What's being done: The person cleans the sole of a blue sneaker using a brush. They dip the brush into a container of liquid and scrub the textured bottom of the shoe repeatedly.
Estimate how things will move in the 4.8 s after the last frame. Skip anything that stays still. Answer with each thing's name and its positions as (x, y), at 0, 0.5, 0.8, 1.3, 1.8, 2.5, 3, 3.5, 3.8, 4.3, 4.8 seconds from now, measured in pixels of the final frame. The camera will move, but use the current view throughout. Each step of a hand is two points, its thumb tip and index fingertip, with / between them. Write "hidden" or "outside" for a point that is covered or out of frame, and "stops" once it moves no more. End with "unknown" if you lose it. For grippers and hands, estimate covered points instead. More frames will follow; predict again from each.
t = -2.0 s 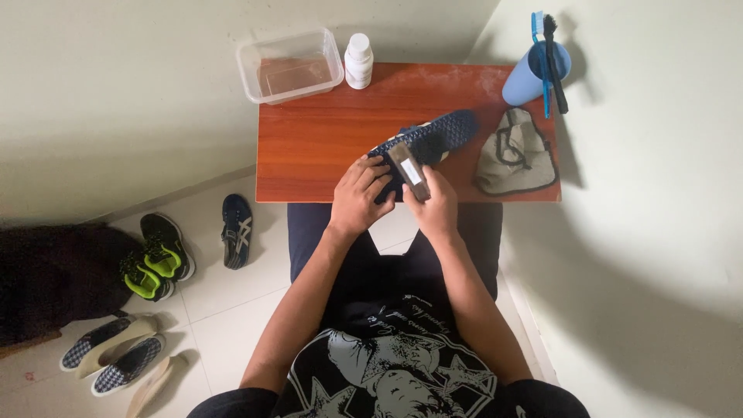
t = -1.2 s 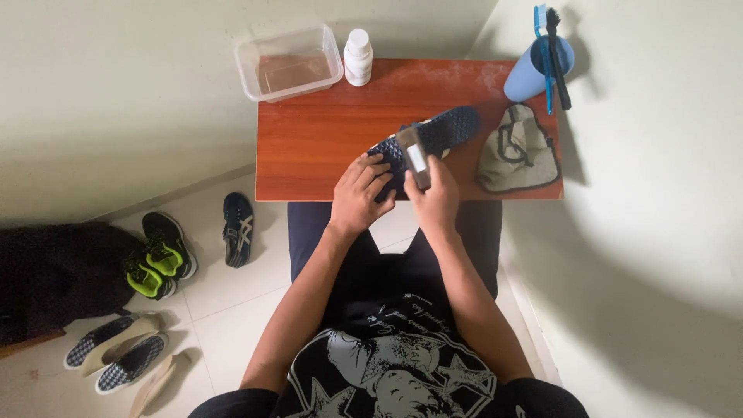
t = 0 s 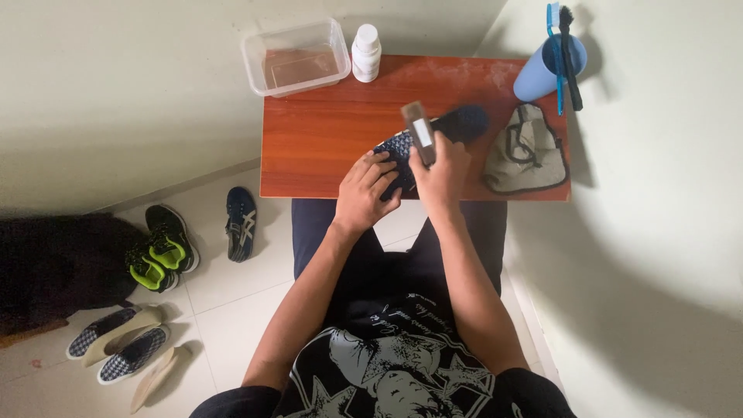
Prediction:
brown scrub brush with white label: (420, 132) (416, 149) (429, 152) (413, 174) (433, 160) (407, 137) (421, 184) (409, 145) (415, 158) (423, 185) (408, 130)
right hand: (414, 147)/(429, 142) (408, 164)/(426, 151) (421, 167)/(437, 153) (405, 190)/(421, 172) (425, 173)/(442, 159) (403, 151)/(418, 143) (414, 197)/(432, 187) (404, 158)/(421, 150) (409, 173)/(428, 166) (416, 202)/(436, 193) (402, 145)/(423, 127)

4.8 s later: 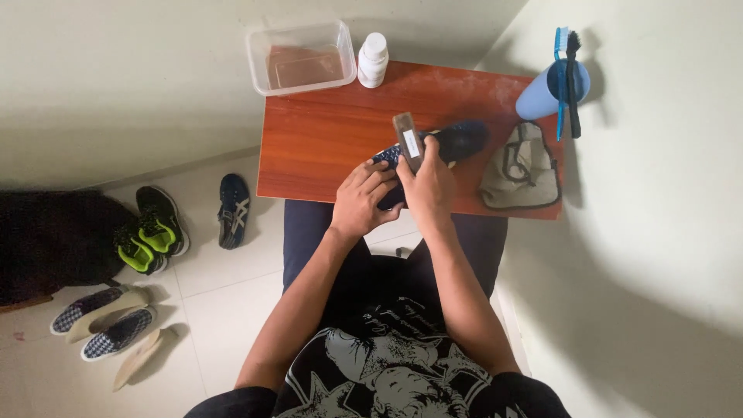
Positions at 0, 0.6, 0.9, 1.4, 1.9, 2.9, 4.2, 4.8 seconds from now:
brown scrub brush with white label: (409, 142) (423, 173) (417, 144) (423, 174) (418, 152) (432, 169) (412, 186) (401, 164)
right hand: (402, 157)/(424, 140) (415, 185)/(435, 170) (411, 157)/(429, 142) (416, 187)/(434, 171) (410, 167)/(431, 151) (423, 183)/(443, 166) (403, 199)/(422, 180) (393, 178)/(411, 162)

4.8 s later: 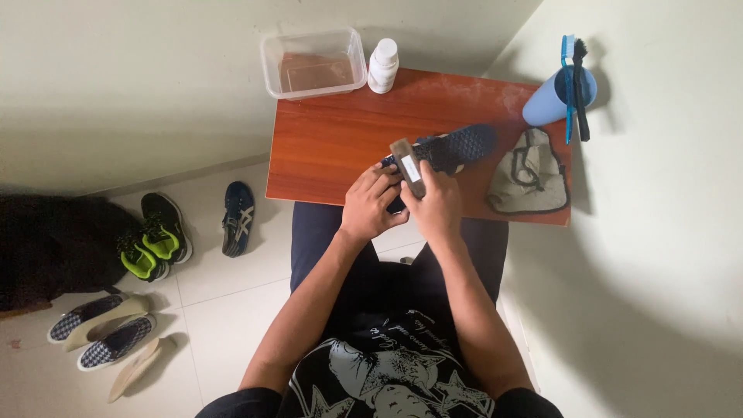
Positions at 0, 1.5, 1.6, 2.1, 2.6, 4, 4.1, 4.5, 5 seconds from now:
brown scrub brush with white label: (409, 167) (429, 206) (425, 200) (418, 173) (419, 151) (441, 171) (436, 155) (448, 148) (440, 164)
right hand: (401, 182)/(419, 166) (421, 218)/(440, 200) (418, 213)/(437, 195) (414, 186)/(431, 169) (413, 164)/(432, 146) (432, 183)/(454, 169) (426, 166)/(447, 155) (442, 161)/(458, 149) (431, 177)/(449, 163)

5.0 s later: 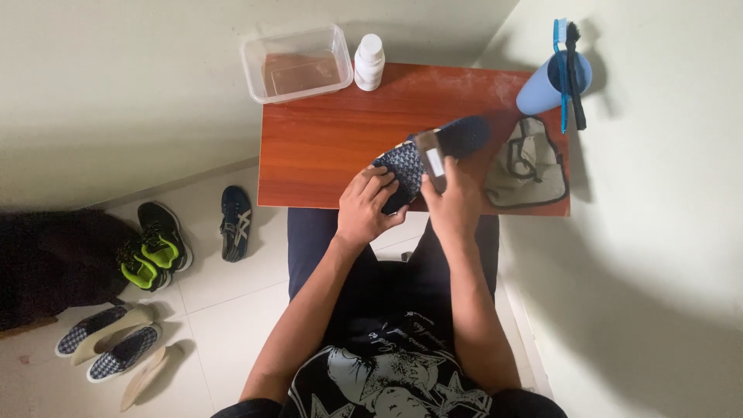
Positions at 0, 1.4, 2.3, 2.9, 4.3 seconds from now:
brown scrub brush with white label: (433, 161) (427, 158) (432, 155) (440, 159) (421, 174)
right hand: (424, 176)/(442, 160) (417, 173)/(440, 158) (426, 167)/(443, 152) (428, 176)/(453, 161) (412, 191)/(432, 174)

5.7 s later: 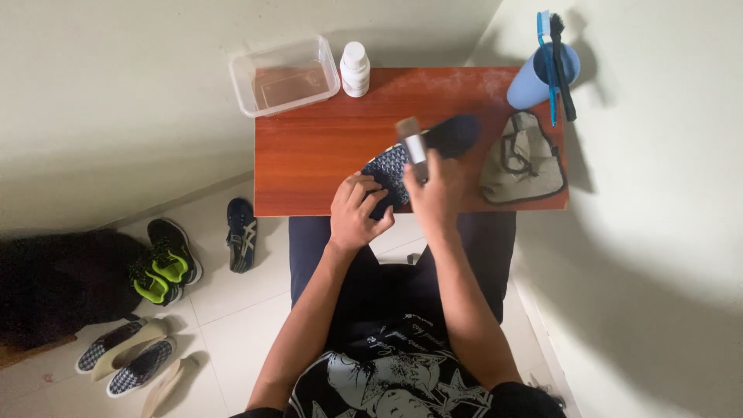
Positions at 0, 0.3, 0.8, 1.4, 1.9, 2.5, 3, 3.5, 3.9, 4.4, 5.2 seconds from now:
brown scrub brush with white label: (413, 149) (411, 155) (415, 176) (432, 167) (435, 169) (428, 168) (421, 167) (403, 176) (417, 161) (428, 145) (416, 157)
left hand: (394, 204)/(385, 193) (393, 202)/(385, 192) (391, 201)/(385, 192) (388, 199)/(384, 192) (315, 205)/(337, 181) (250, 202)/(280, 173) (331, 176)/(339, 177) (392, 187)/(386, 190) (393, 185)/(389, 187) (390, 193)/(387, 193) (390, 193)/(386, 194)
right hand: (408, 164)/(425, 155) (406, 169)/(421, 162) (411, 192)/(427, 178) (422, 184)/(441, 170) (429, 184)/(444, 172) (422, 187)/(439, 173) (417, 184)/(436, 170) (400, 193)/(416, 176) (413, 178)/(431, 165) (418, 162)/(441, 149) (410, 174)/(430, 160)

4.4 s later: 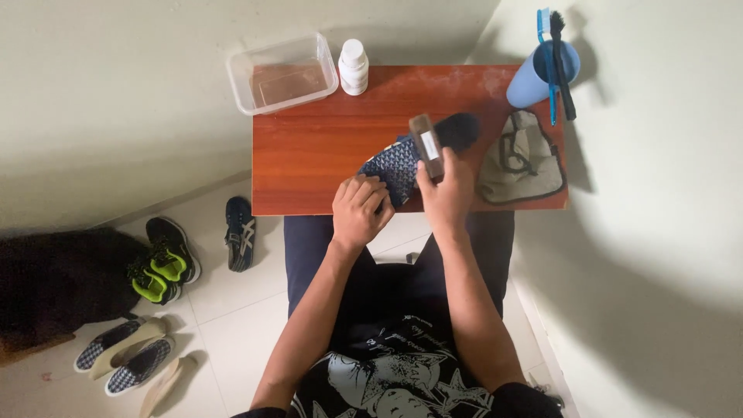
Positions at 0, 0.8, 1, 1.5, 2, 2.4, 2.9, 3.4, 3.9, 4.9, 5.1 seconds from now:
brown scrub brush with white label: (427, 145) (415, 158) (422, 160) (436, 161) (438, 162) (427, 161) (429, 147) (421, 144) (414, 150) (400, 186) (423, 171)
right hand: (418, 163)/(441, 149) (409, 174)/(430, 160) (414, 176)/(433, 163) (429, 177)/(444, 163) (428, 179)/(448, 169) (420, 177)/(438, 166) (419, 164)/(440, 153) (415, 160)/(434, 151) (407, 168)/(426, 156) (395, 204)/(411, 187) (415, 188)/(433, 176)

